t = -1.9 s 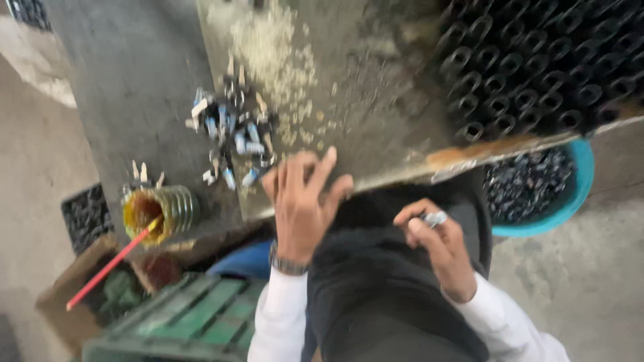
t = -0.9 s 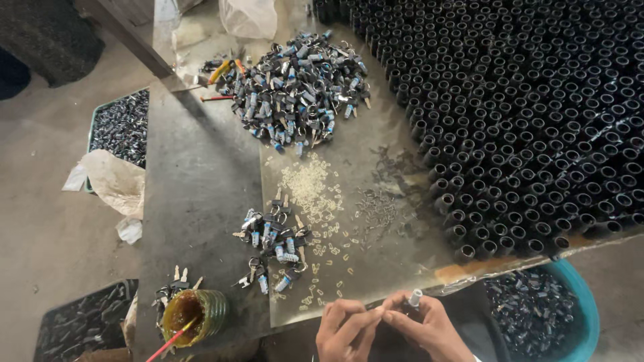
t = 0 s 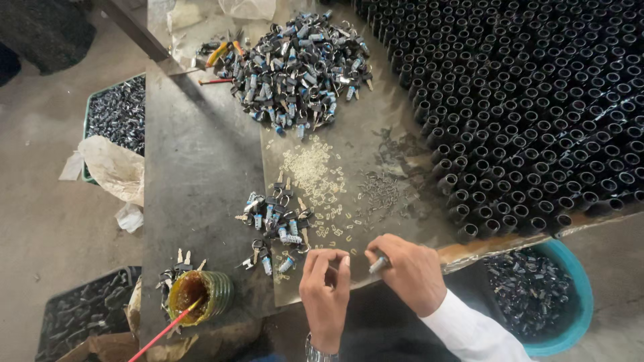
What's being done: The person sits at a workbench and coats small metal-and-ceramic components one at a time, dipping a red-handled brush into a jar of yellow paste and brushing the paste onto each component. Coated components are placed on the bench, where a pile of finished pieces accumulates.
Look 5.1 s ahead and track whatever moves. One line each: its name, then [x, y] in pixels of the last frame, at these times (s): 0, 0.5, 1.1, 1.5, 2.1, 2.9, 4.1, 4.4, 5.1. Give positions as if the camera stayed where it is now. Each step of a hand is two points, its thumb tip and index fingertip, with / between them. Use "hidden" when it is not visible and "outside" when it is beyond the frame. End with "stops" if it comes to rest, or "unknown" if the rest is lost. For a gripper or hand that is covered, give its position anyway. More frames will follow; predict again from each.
silver lock cylinder with key: [378, 265] [401, 250] [433, 245] [407, 265] [408, 278] [399, 274] [401, 276] [404, 281] [402, 284]
left hand: [345, 259]/[344, 257] [343, 258]/[342, 257] [343, 256]/[342, 261] [345, 264]/[344, 261] [396, 283]/[394, 273] [392, 276]/[389, 270] [387, 283]/[385, 275] [393, 286]/[388, 277] [396, 287]/[390, 282]
right hand: [368, 255]/[371, 249] [382, 238]/[396, 240] [423, 251]/[410, 257] [417, 276]/[395, 263] [411, 298]/[409, 286] [400, 291]/[400, 277] [400, 292]/[400, 280] [404, 299]/[405, 285] [409, 302]/[414, 285]

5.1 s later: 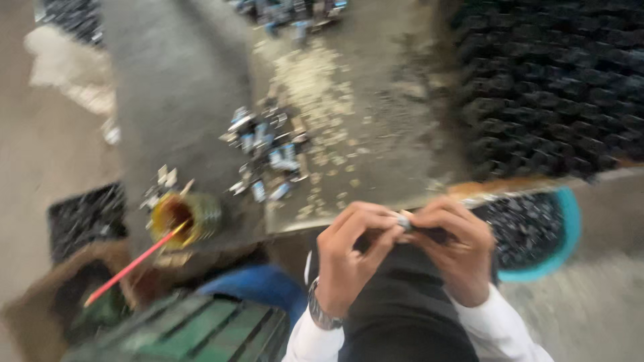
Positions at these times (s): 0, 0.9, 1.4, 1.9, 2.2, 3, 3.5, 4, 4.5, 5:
red-handled brush: [136, 262] [128, 269] [299, 231] [317, 226] [314, 227] [116, 257] stops
silver lock cylinder with key: [404, 221] [358, 243] [388, 231] [393, 227] [392, 227] [535, 228] hidden hidden hidden hidden
silver lock cylinder with key: [281, 190] [281, 190] [281, 190] [281, 190] [281, 190] [281, 190] [299, 199] [427, 277] [407, 281] [402, 246]
left hand: [398, 226]/[392, 220] [96, 290]/[114, 277] [253, 234]/[269, 229] [280, 226]/[294, 223] [276, 227]/[290, 224] [107, 298]/[81, 304] [309, 198]/[299, 192] [397, 213]/[386, 182] [369, 221]/[366, 216] [365, 220]/[362, 216]
right hand: [408, 239]/[416, 222] [363, 255]/[366, 241] [393, 247]/[398, 232] [397, 242]/[402, 228] [394, 241]/[401, 229] [538, 228]/[537, 228] [528, 223]/[538, 211] [406, 276]/[407, 282] [400, 278]/[396, 272] [410, 244]/[403, 243]

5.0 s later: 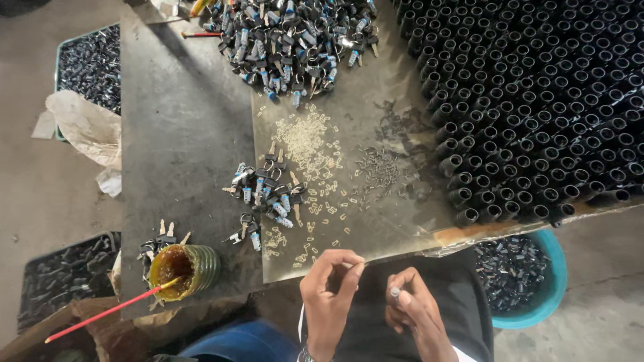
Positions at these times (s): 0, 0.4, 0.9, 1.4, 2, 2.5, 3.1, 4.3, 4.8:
red-handled brush: [111, 311] [111, 311] [111, 311] [111, 311] [111, 311] [111, 311] [111, 311] [134, 336] [299, 300]
silver lock cylinder with key: [394, 294] [392, 291] [393, 279] [392, 270] [388, 272] [385, 282] [387, 284] [355, 296] [383, 296]
left hand: [359, 268]/[355, 264] [357, 270]/[355, 266] [354, 273]/[353, 271] [362, 278]/[360, 273] [368, 281]/[367, 275] [372, 286]/[369, 280] [382, 285]/[378, 278] [101, 353]/[123, 340] [277, 300]/[285, 294]
right hand: [403, 292]/[395, 290] [396, 294]/[395, 291] [395, 287]/[388, 283] [401, 278]/[385, 273] [392, 284]/[387, 279] [390, 296]/[386, 291] [389, 298]/[388, 289] [363, 302]/[358, 294] [394, 302]/[389, 293]

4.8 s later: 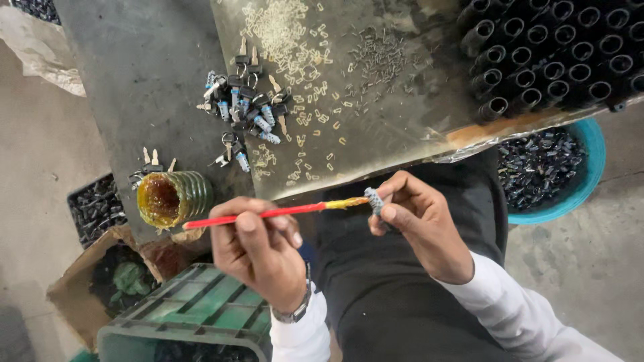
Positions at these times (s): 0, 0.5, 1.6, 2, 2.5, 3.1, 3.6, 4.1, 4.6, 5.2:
red-handled brush: [277, 212] [292, 206] [107, 219] stops
silver lock cylinder with key: [243, 161] [243, 161] [243, 161] [226, 154] [394, 210] [408, 195] [397, 187] stops
left hand: [240, 215]/[255, 207] [263, 207]/[276, 202] [237, 181]/[231, 179] [231, 154]/[219, 157] [336, 126]/[333, 100] [358, 167]/[335, 138] [356, 173]/[324, 142] [356, 174]/[326, 141] [340, 181]/[339, 167] [353, 188]/[355, 197]
right hand: [387, 207]/[383, 198] [385, 206]/[381, 197] [536, 148]/[538, 125] [448, 189]/[447, 182] [385, 224]/[385, 219] [410, 199]/[398, 201] [405, 195]/[390, 187] [398, 195]/[389, 190] [403, 197]/[394, 191] [402, 200]/[393, 195]

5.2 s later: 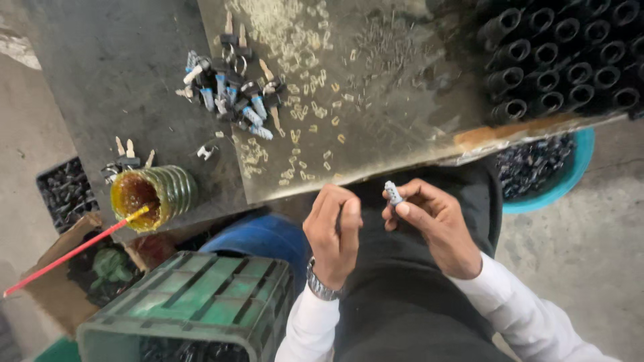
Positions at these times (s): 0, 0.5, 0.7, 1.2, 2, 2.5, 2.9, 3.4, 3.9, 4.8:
silver lock cylinder with key: [393, 194] [391, 188] [390, 190] [390, 190] [402, 190] [398, 190] [403, 187] [421, 186] [489, 161] [423, 143]
left hand: [352, 197]/[355, 206] [369, 198]/[366, 192] [370, 198]/[370, 190] [366, 199]/[371, 193] [382, 197]/[379, 189] [377, 200]/[377, 191] [382, 197]/[379, 189] [394, 198]/[394, 189] [468, 172]/[471, 164] [396, 165]/[394, 153]
right hand: [402, 207]/[393, 200] [399, 202]/[389, 195] [398, 202]/[388, 195] [399, 204]/[390, 197] [409, 206]/[401, 198] [404, 206]/[398, 198] [410, 205]/[403, 196] [426, 205]/[422, 194] [483, 183]/[479, 167] [429, 163]/[423, 151]

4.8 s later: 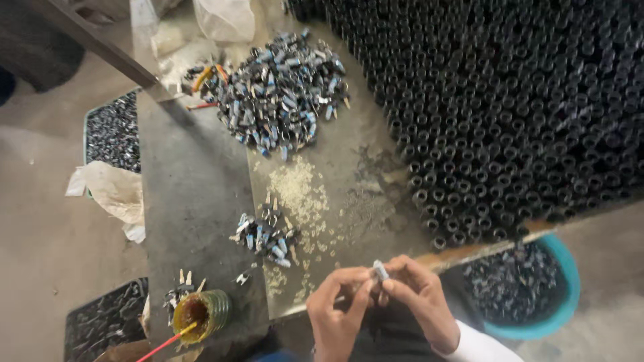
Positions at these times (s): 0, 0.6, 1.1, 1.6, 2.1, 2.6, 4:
red-handled brush: [166, 344] [166, 344] [166, 344] [166, 344] [166, 344] [166, 344] [146, 358]
silver lock cylinder with key: [380, 270] [357, 288] [356, 309] [346, 294] [326, 294] [319, 301] [340, 326]
left hand: [366, 285]/[362, 277] [342, 299]/[338, 291] [341, 316]/[335, 312] [332, 297]/[327, 292] [314, 299]/[308, 295] [307, 304]/[302, 299] outside/[127, 361]
right hand: [387, 283]/[383, 276] [367, 303]/[361, 289] [366, 322]/[362, 310] [357, 306]/[356, 294] [337, 308]/[333, 292] [328, 314]/[327, 300] [347, 334]/[336, 324]

